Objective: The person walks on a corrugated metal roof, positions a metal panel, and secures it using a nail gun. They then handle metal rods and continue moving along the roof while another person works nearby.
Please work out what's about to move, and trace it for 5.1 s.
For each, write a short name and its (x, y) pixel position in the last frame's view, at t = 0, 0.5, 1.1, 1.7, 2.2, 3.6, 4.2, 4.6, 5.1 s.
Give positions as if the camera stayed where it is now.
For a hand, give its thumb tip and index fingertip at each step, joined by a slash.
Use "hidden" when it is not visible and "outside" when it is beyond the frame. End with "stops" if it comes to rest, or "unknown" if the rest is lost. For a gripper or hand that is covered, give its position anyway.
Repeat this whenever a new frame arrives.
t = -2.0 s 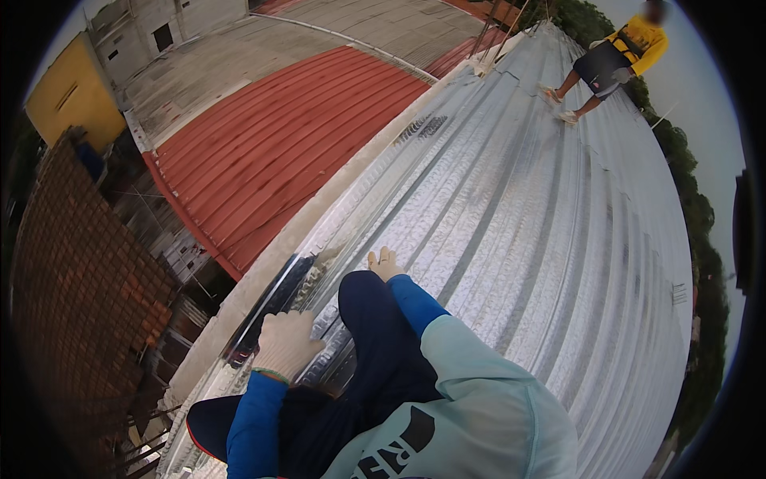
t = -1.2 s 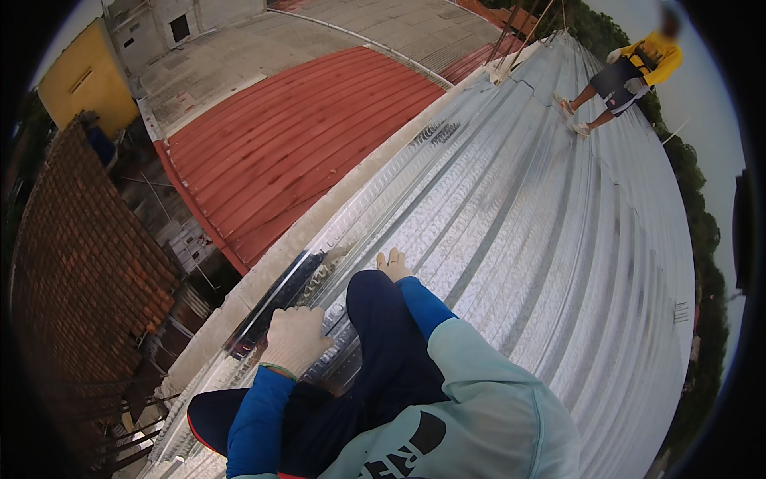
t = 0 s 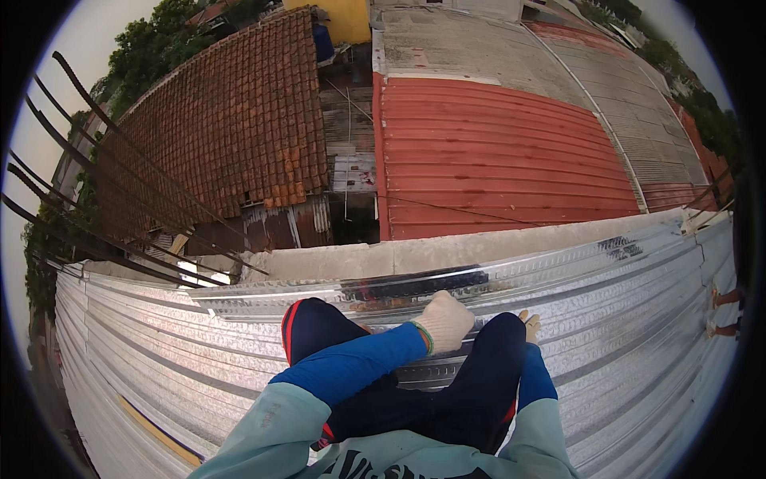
right hand: (509, 323)/(525, 309) (516, 317)/(528, 306) (520, 310)/(536, 307) (507, 317)/(518, 305) stops

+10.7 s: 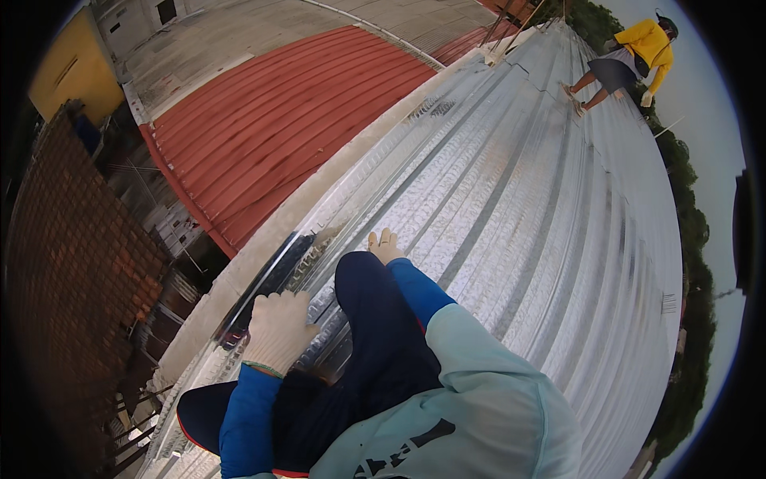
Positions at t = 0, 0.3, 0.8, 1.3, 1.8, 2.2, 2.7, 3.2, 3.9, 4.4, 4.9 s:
left hand: (315, 329)/(296, 311) (322, 333)/(305, 314) (331, 336)/(319, 316) (353, 385)/(339, 369) (335, 463)/(309, 446) (441, 335)/(378, 322) (504, 228)/(467, 240) (560, 55)/(542, 57) (557, 75)/(547, 83) (556, 60)/(550, 67) (557, 12)/(549, 13)
right hand: (370, 251)/(372, 234) (372, 252)/(373, 229) (379, 286)/(377, 238) (352, 290)/(355, 273) (394, 399)/(396, 386) (579, 253)/(573, 265) (597, 269)/(590, 286) (621, 217)/(617, 234) (605, 115)/(605, 127) (599, 88)/(598, 97) (571, 17)/(568, 19)

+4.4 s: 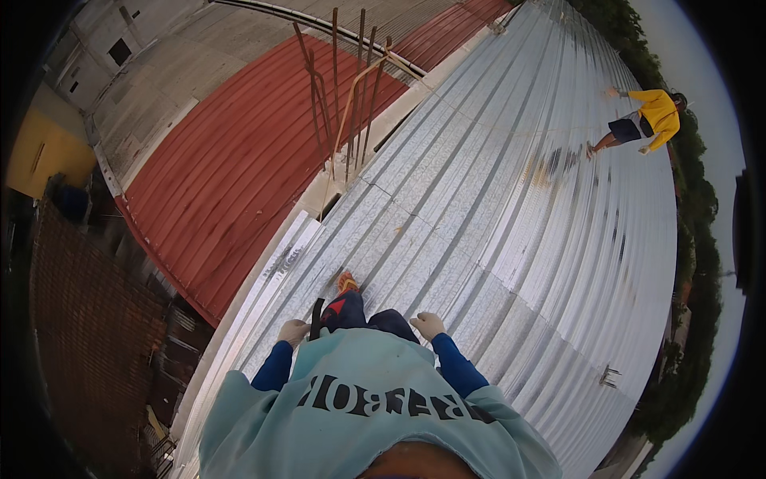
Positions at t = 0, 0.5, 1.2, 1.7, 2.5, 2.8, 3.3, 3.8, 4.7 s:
tan flat cord: (360, 77) (360, 77) (350, 90) (360, 82) (380, 68) (398, 80) (373, 116) (372, 123) (345, 157)
left hand: (308, 326)/(305, 330) (324, 229)/(317, 225) (348, 130)/(329, 121) (346, 119)/(337, 124) (369, 119)/(361, 123) (384, 135)/(377, 142) (366, 132)/(361, 137) (352, 143)/(350, 146) (338, 165)/(334, 165)
right hand: (409, 320)/(415, 320) (416, 153)/(423, 143) (391, 79)/(393, 79) (380, 33)/(378, 36) (402, 17)/(398, 25) (420, 31)/(420, 42) (387, 98)/(389, 103) (384, 104)/(389, 110) (348, 144)/(346, 154)

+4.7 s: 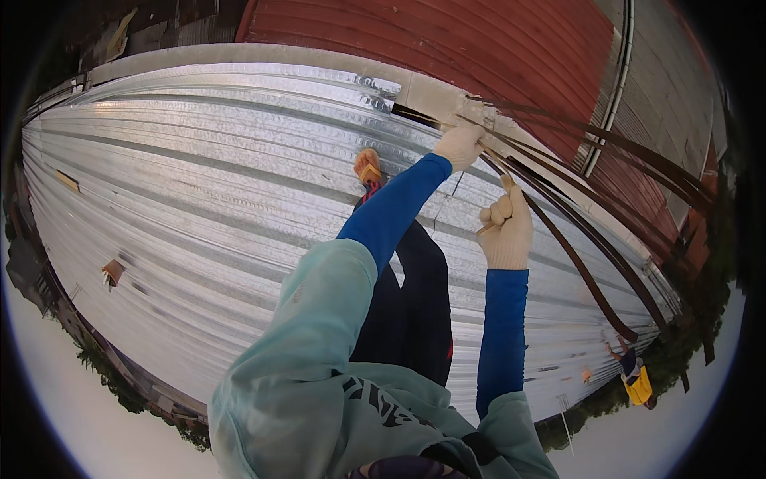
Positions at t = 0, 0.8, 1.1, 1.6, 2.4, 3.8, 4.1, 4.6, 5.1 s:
tan flat cord: (496, 163) (458, 169) (461, 178) (447, 149) (477, 233) (474, 220) (479, 229) (457, 189) (471, 210)
left hand: (480, 143)/(480, 134) (454, 171)/(464, 183) (461, 183)/(466, 189) (467, 178)/(471, 187) (446, 131)/(450, 135) (472, 119)/(470, 122) (458, 113)/(454, 115) (456, 116)/(460, 119) (470, 128)/(468, 130)
right hand: (519, 184)/(501, 176) (466, 127)/(458, 132) (461, 133)/(457, 137) (450, 142)/(447, 150) (492, 298)/(493, 301) (485, 289)/(488, 289) (495, 303)/(497, 299) (479, 267)/(481, 264) (501, 288)/(506, 285)

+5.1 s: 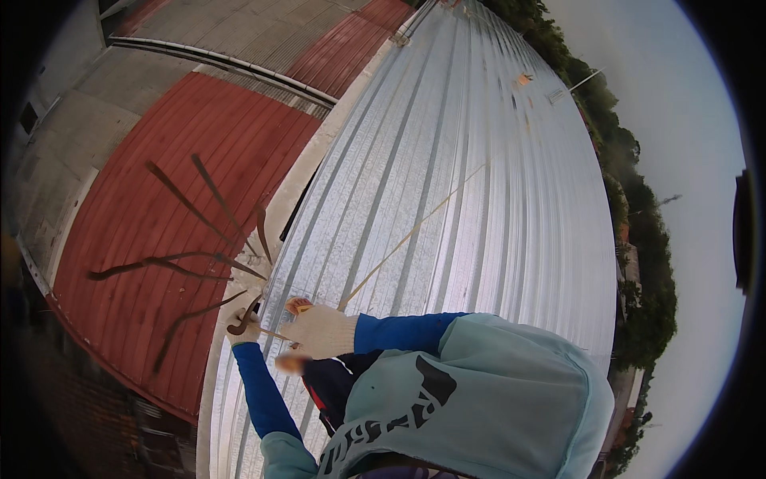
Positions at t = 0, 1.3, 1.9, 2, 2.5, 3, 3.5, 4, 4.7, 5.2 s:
tan flat cord: (275, 334) (275, 287) (244, 324) (240, 330) (260, 309) (231, 312) (254, 294) (278, 295) (243, 315) (248, 308)
left hand: (234, 311)/(235, 313) (245, 309)/(245, 308) (251, 336)/(246, 325) (252, 334)/(244, 326) (240, 318)/(233, 315) (239, 313)/(233, 311) (242, 308)/(238, 308) (239, 310)/(236, 311) (248, 308)/(245, 306) (246, 309)/(245, 309)
right hand: (298, 346)/(302, 335) (277, 302)/(280, 292) (244, 346)/(248, 334) (240, 344)/(241, 331) (275, 319)/(273, 310) (221, 322)/(219, 312) (260, 305)/(256, 291) (307, 296)/(302, 288) (240, 338)/(234, 331) (222, 320)/(222, 311)

